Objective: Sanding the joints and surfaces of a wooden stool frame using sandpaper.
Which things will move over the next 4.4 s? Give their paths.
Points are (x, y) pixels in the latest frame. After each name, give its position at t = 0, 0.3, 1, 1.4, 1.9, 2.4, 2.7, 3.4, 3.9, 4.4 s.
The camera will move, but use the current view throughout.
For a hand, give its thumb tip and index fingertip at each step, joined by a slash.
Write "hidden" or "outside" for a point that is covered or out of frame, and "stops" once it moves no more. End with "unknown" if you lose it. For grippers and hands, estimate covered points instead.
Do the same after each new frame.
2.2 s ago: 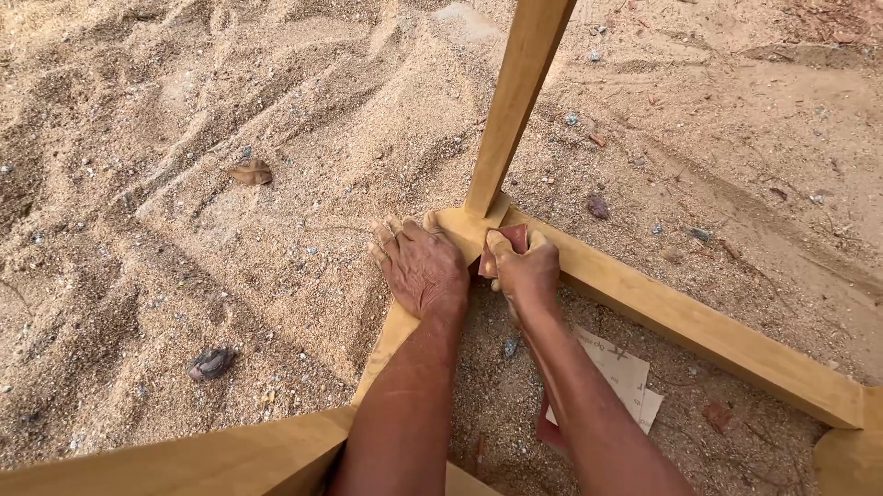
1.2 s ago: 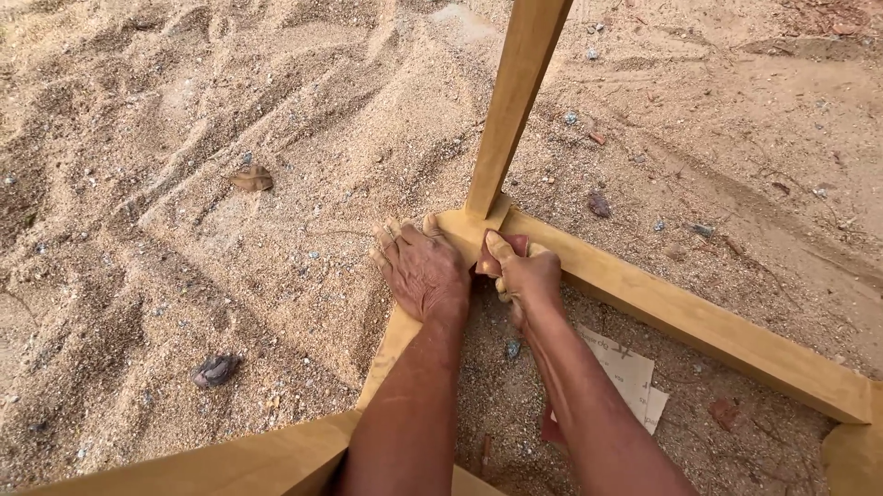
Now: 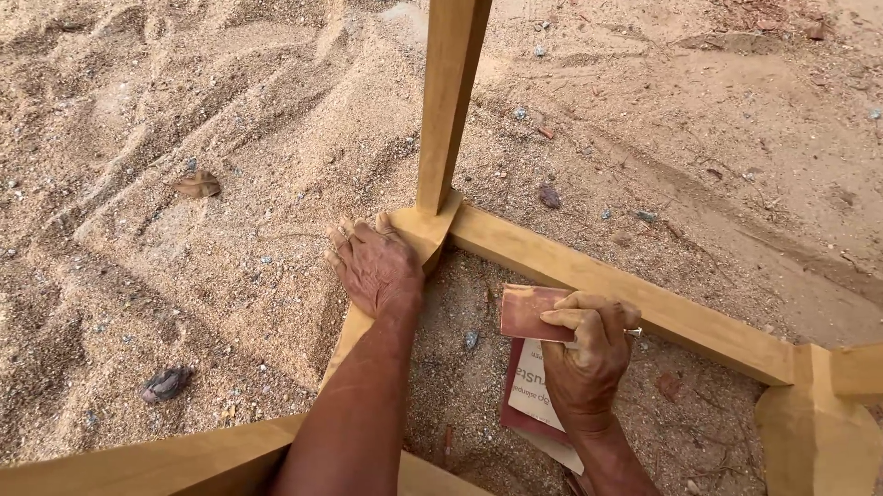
small folded reddish-brown sandpaper: (535, 313) (502, 301) (461, 228) (442, 241) (438, 256) (449, 232) (443, 226) (450, 227) (449, 217) (447, 231)
right hand: (536, 314)/(551, 317) (510, 313)/(519, 299) (466, 238)/(472, 208) (461, 252)/(448, 213) (455, 251)/(433, 239) (455, 238)/(446, 231) (455, 238)/(445, 231) (462, 237)/(444, 235) (464, 225)/(452, 219) (463, 240)/(446, 233)

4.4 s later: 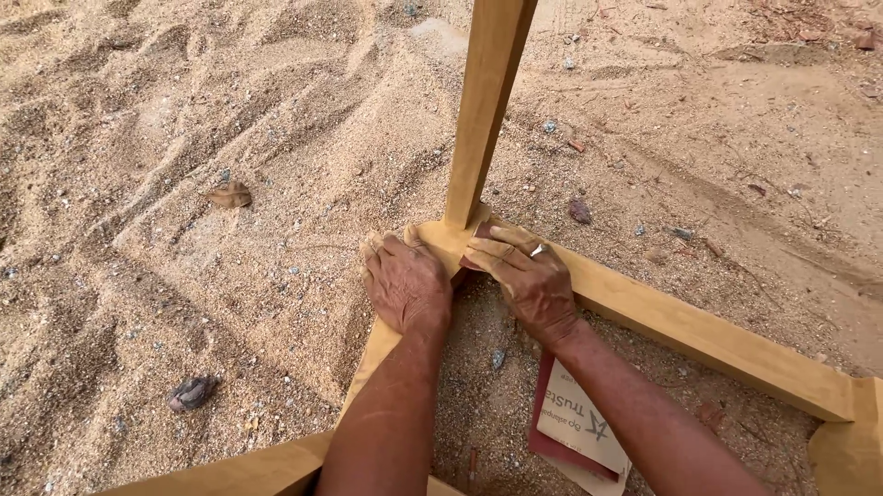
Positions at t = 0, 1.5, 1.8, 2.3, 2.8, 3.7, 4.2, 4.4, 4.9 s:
small folded reddish-brown sandpaper: (477, 245) (472, 249) (470, 243) (485, 226) (476, 244) (464, 252) (469, 245) (476, 231) (656, 421)
left hand: (413, 224)/(393, 238) (412, 229)/(395, 249) (414, 228)/(397, 248) (414, 233)/(397, 254) (410, 227)/(392, 249) (411, 228)/(391, 242) (414, 227)/(401, 249) (413, 230)/(395, 247) (449, 236)/(398, 223)
right hand: (494, 255)/(476, 248) (487, 251)/(470, 251) (483, 249)/(470, 248) (496, 236)/(479, 234) (486, 253)/(471, 250) (479, 247)/(467, 245) (480, 250)/(468, 245) (487, 241)/(473, 239) (671, 414)/(668, 381)

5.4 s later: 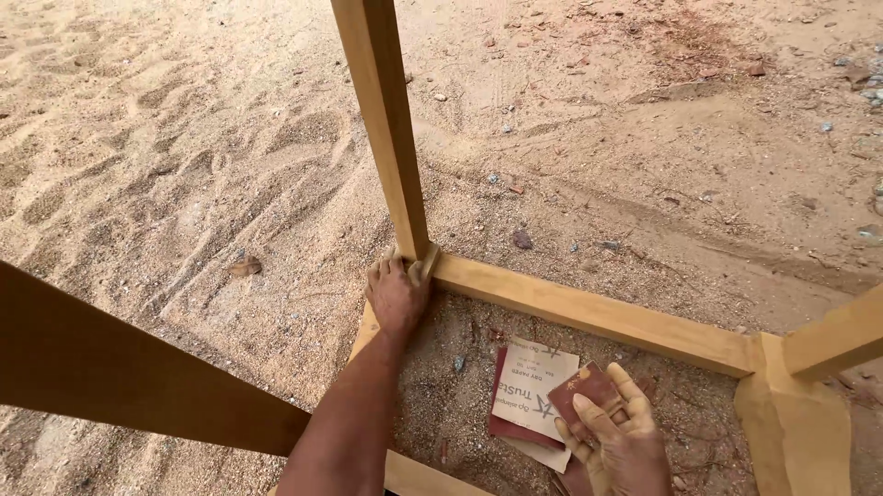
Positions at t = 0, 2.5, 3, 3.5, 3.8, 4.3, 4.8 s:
small folded reddish-brown sandpaper: (582, 397) (533, 429) (537, 288) (470, 252) (501, 268) (471, 177) (438, 220)
left hand: (420, 266)/(402, 264) outside unknown
right hand: (583, 402)/(612, 372) (530, 431)/(548, 405) (543, 300)/(546, 290) (498, 260)/(475, 229) (528, 282)/(503, 256) (472, 191)/(480, 173) (433, 227)/(446, 211)

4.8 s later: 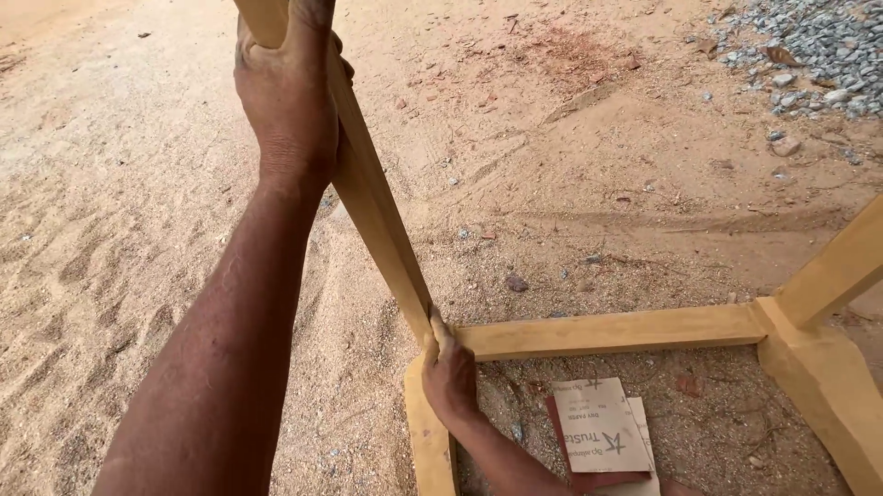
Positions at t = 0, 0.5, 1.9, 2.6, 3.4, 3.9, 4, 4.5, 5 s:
small folded reddish-brown sandpaper: (430, 314) (437, 327) hidden (424, 288) (438, 306) (412, 271) (419, 273) (438, 308) (405, 264)
left hand: outside/(313, 21) (369, 199)/(383, 191) (373, 239)/(396, 223) (369, 244)/(392, 218) (365, 242)/(389, 219) (362, 238)/(385, 213) stops
right hand: (429, 324)/(434, 300) (438, 334)/(443, 305) (438, 350)/(443, 319) (432, 323)/(436, 288) (436, 319)/(439, 293) (421, 304)/(426, 271) (428, 310)/(434, 272) (435, 321)/(435, 299) (417, 300)/(422, 270)

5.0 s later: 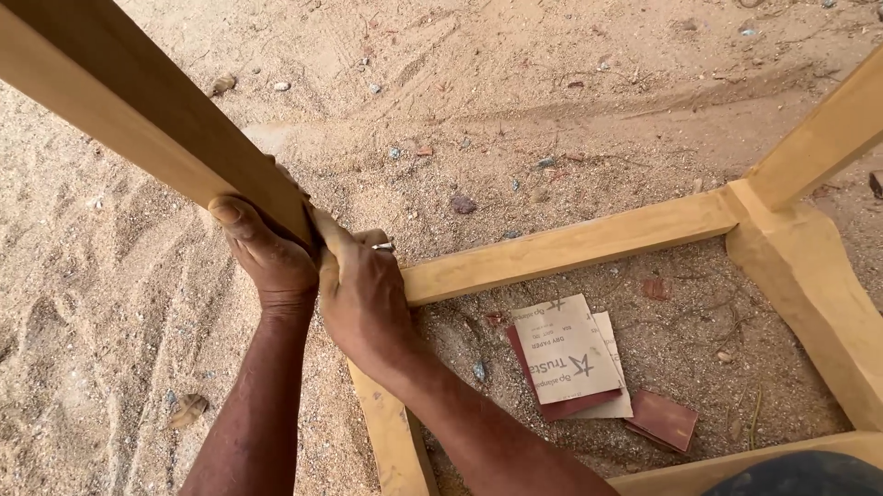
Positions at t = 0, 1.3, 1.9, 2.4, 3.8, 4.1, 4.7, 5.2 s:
small folded reddish-brown sandpaper: (313, 225) (385, 277) (367, 284) (369, 258) (369, 268) (371, 265) (371, 274) (371, 276)
left hand: (216, 208)/(266, 166) (215, 205)/(272, 169) (213, 207)/(265, 170) (218, 210)/(267, 171) (220, 210)/(269, 172) (224, 213)/(269, 175) (236, 213)/(281, 196) (232, 211)/(276, 185)
right hand: (336, 265)/(338, 228) (393, 294)/(396, 265) (371, 296)/(370, 273) (372, 273)/(368, 253) (376, 289)/(373, 262) (377, 279)/(373, 256) (379, 285)/(375, 258) (379, 296)/(375, 269)

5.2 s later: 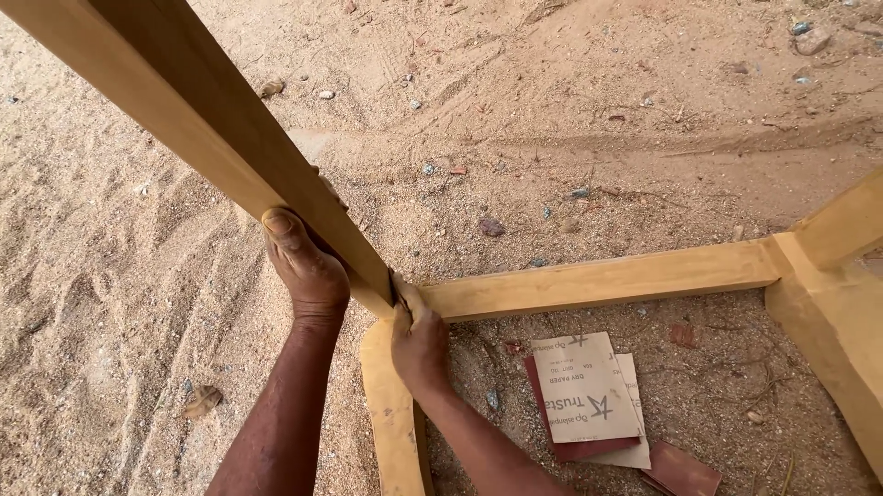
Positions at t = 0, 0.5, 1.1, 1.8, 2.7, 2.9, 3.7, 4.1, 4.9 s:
small folded reddish-brown sandpaper: (395, 288) (371, 266) hidden hidden (369, 271) (364, 265) (343, 258) (346, 268) (360, 270)
left hand: (271, 220)/(313, 194) (266, 223)/(308, 184) (264, 227)/(308, 186) (271, 224)/(316, 192) (284, 225)/(321, 218) (280, 225)/(320, 217) (272, 223)/(316, 208) (267, 220)/(312, 201) (261, 241)/(307, 184)
right hand: (401, 309)/(400, 281) (386, 303)/(390, 263) (383, 303)/(383, 267) (390, 303)/(390, 266) (382, 303)/(378, 262) (380, 290)/(375, 249) (363, 301)/(366, 258) (356, 310)/(361, 260) (371, 307)/(381, 259)

